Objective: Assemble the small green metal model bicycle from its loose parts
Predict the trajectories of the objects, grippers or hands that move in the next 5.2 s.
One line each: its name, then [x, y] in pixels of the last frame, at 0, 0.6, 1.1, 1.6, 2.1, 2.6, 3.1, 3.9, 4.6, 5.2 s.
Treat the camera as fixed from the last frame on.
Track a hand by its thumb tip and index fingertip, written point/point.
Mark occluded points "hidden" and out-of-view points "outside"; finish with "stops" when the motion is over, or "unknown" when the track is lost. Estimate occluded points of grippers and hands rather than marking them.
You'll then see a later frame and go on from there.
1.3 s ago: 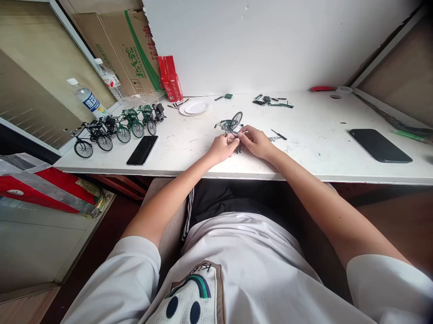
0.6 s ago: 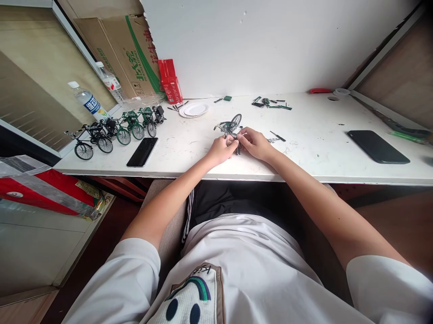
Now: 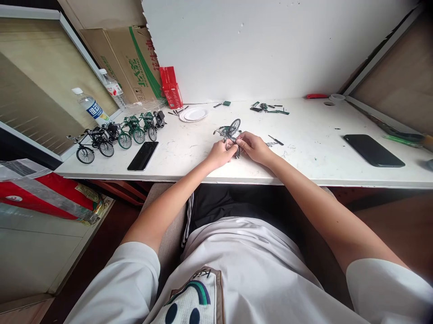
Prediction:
partly assembled green model bicycle: [230, 138] [230, 136] [231, 134] [230, 134] [227, 133] [227, 133] [226, 131] [232, 127] [227, 131] [228, 131]
left hand: [238, 146]/[235, 151] [240, 144]/[236, 148] [239, 143]/[237, 145] [240, 141]/[238, 144] [237, 141]/[237, 143] [237, 139]/[237, 141] [236, 137]/[234, 137] [237, 138]/[229, 130] [238, 141]/[234, 137] [241, 146]/[235, 140]

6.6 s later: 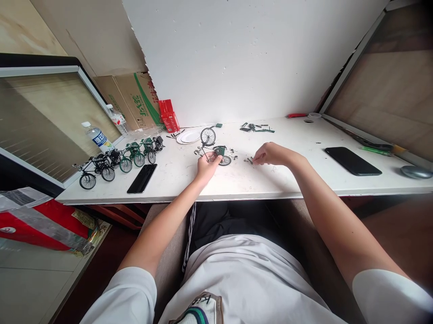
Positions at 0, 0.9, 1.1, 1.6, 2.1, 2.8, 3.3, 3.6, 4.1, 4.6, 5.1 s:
left hand: [223, 155]/[220, 154] [224, 156]/[220, 155] [223, 156]/[220, 156] [224, 157]/[221, 156] [225, 157]/[222, 156] [226, 158]/[222, 157] [227, 158]/[222, 157] [227, 159]/[224, 158] [230, 160]/[228, 160] stops
right hand: [252, 165]/[254, 164] [234, 161]/[230, 160] [235, 159]/[230, 155] [235, 160]/[231, 159] [235, 160]/[232, 163] [237, 160]/[234, 163] [235, 161]/[235, 164] [235, 162]/[236, 164] [235, 161]/[235, 164] [230, 158]/[229, 160] [229, 160]/[227, 162]

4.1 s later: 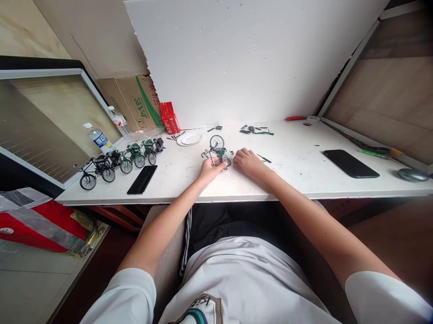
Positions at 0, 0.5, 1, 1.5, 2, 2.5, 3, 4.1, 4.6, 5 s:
right hand: [234, 163]/[235, 166] [229, 160]/[228, 162] [229, 162]/[227, 164] [230, 161]/[228, 163] [229, 160]/[230, 162] [232, 160]/[231, 163] [232, 159]/[231, 162] [231, 163]/[227, 166] stops

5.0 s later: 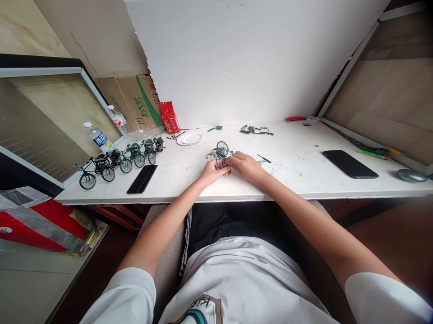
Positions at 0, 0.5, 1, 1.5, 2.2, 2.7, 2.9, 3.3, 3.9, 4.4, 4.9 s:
left hand: [233, 167]/[231, 165] [230, 166]/[230, 167] [228, 164]/[228, 166] [228, 163]/[227, 168] [226, 160]/[223, 165] [231, 163]/[227, 161] stops

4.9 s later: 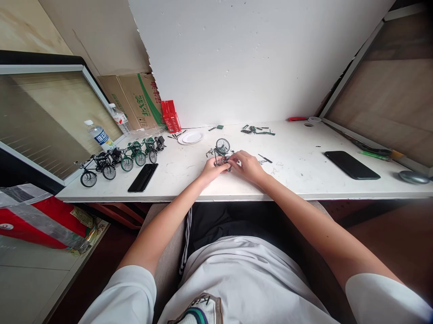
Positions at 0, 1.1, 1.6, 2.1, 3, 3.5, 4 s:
right hand: [229, 161]/[230, 162] [229, 159]/[231, 160] [230, 161]/[231, 161] [223, 178]/[224, 179] [220, 182]/[220, 183] [233, 155]/[235, 158] [230, 159]/[232, 161]

